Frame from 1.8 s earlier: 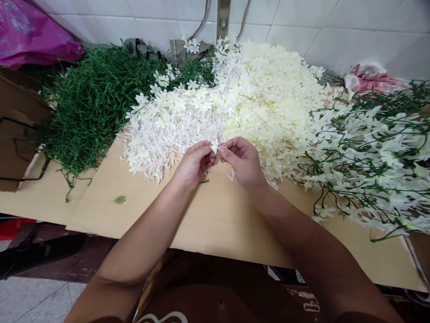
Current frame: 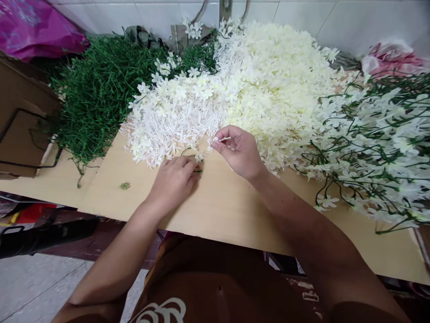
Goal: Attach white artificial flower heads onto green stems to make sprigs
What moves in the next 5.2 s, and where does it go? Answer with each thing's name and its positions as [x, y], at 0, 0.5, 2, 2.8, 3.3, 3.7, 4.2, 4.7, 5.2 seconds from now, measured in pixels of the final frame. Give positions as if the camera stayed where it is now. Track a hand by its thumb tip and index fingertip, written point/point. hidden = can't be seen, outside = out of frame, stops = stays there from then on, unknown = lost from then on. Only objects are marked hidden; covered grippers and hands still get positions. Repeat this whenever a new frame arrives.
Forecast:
white artificial flower head: [214, 142] [214, 145] [208, 148] [204, 158] [203, 160] [200, 165] [201, 165] [202, 159] [210, 165]
branched green stem with white flowers: [193, 158] [196, 155] [199, 172] [195, 174] [195, 177] [191, 179] [194, 180] [195, 177] [196, 175]
left hand: [193, 173]/[197, 169] [198, 166]/[198, 162] [210, 155]/[205, 159] [207, 152]/[201, 161] [206, 156]/[203, 167] [208, 158]/[201, 170] [207, 160]/[202, 171] [205, 156]/[203, 166] [200, 157]/[207, 158]
right hand: [204, 143]/[216, 143] [206, 149]/[216, 147] [203, 151]/[213, 150] [201, 162]/[213, 156] [202, 162]/[214, 158] [199, 168]/[211, 164] [198, 172]/[212, 164] [202, 160]/[213, 156] [226, 164]/[226, 168]

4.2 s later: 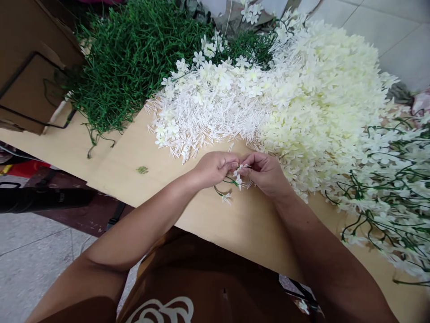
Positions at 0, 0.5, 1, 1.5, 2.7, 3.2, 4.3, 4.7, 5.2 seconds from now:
white artificial flower head: [239, 170] [239, 163] [244, 171] [249, 170] stops
left hand: [238, 164]/[231, 174] [237, 158]/[232, 168] [231, 158]/[236, 160] [262, 136]/[259, 135] [272, 148]/[263, 147] [269, 151]/[262, 154] [267, 148]/[264, 146] [271, 149]/[266, 144] [257, 142]/[255, 145]
right hand: [232, 176]/[244, 169] [237, 163]/[246, 160] [255, 171]/[253, 176] [284, 149]/[279, 148] [271, 147]/[269, 150] [265, 152]/[262, 155] [268, 148]/[270, 149] [267, 150]/[272, 149] [271, 150]/[274, 149]

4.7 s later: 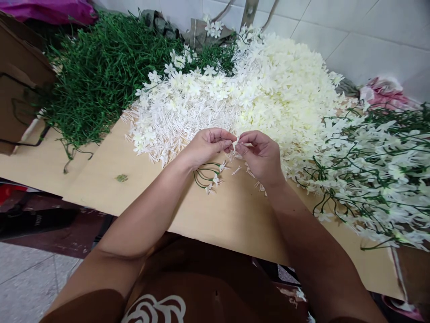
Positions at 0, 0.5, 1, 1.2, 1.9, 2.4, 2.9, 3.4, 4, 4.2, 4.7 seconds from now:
branched green stem with white flowers: [205, 174] [205, 174] [213, 174] [212, 171] [213, 172] [212, 171] [213, 174] stops
white artificial flower head: [235, 144] [237, 143] [233, 153] [231, 153] [226, 155] [223, 159] [223, 161] [224, 161] stops
left hand: [238, 144]/[234, 141] [226, 140]/[225, 143] [218, 165]/[220, 168] [217, 160]/[218, 166] [221, 157]/[218, 167] [218, 156]/[214, 167] [218, 158]/[214, 168] [219, 159]/[212, 169] [221, 158]/[214, 168] [225, 159]/[222, 170] [220, 160]/[215, 171]
right hand: [233, 145]/[240, 144] [234, 145]/[241, 145] [231, 158]/[235, 153] [229, 158]/[232, 152] [225, 159]/[231, 157] [216, 164]/[225, 161] [215, 166]/[227, 163] [215, 168]/[228, 164] [216, 165]/[227, 162] [224, 163]/[228, 160] [222, 166]/[229, 162]

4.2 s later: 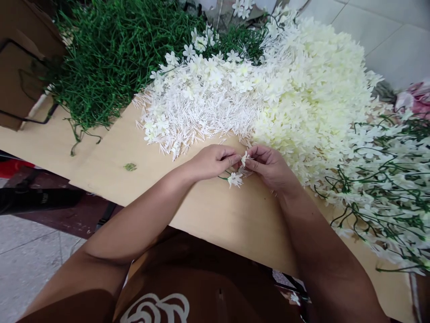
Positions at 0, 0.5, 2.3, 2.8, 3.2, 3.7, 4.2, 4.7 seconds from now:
left hand: [242, 158]/[237, 169] [236, 159]/[229, 169] [235, 156]/[239, 160] [237, 155]/[240, 160] [236, 156]/[239, 162] [235, 154]/[238, 160] [245, 150]/[239, 152] [246, 153]/[239, 153]

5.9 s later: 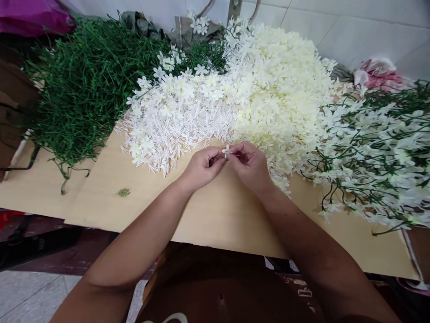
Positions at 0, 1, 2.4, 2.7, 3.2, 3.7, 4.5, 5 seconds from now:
white artificial flower head: [226, 152] [226, 158] [218, 171] [233, 154] [233, 153] [237, 152] [231, 156] [228, 160]
thin forked green stem: hidden hidden [215, 153] [200, 150] [219, 152] [210, 176] stops
left hand: [226, 159]/[223, 165] [173, 120]/[176, 119] [221, 142]/[213, 146] [213, 137]/[200, 142] [228, 152]/[221, 162] [225, 154]/[215, 164] [228, 154]/[215, 170] [231, 156]/[219, 168]
right hand: [226, 156]/[229, 155] [222, 159]/[228, 157] [220, 171]/[223, 170] [236, 156]/[237, 154] [236, 153]/[236, 152] [239, 153]/[239, 151] [233, 158]/[236, 158] [227, 163]/[234, 162]

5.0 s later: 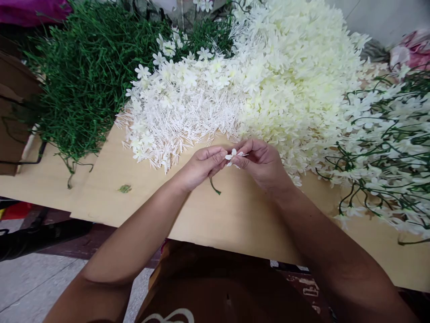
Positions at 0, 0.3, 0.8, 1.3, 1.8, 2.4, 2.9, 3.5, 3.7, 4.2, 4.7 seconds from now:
white artificial flower head: [233, 157] [234, 157] [232, 161] [230, 162] [252, 142] [231, 179] [186, 186] [223, 211] stops
thin forked green stem: [212, 178] [211, 178] [210, 181] [211, 184] [227, 145] [208, 166] [215, 177] stops
left hand: [236, 152]/[223, 166] [238, 152]/[225, 166] [239, 156]/[223, 170] [242, 156]/[223, 171] [233, 142]/[226, 151] [221, 139]/[216, 134] [239, 168]/[228, 165] [229, 154]/[231, 159] [227, 152]/[229, 158] [234, 144]/[233, 138] [227, 142]/[221, 145]
right hand: [231, 160]/[240, 159] [231, 163]/[240, 159] [227, 171]/[238, 164] [223, 171]/[237, 163] [249, 143]/[255, 141] [235, 179]/[232, 177] [236, 161]/[235, 162] [252, 140]/[244, 131] [247, 135]/[240, 134] [233, 147]/[235, 146] [233, 142]/[241, 142]

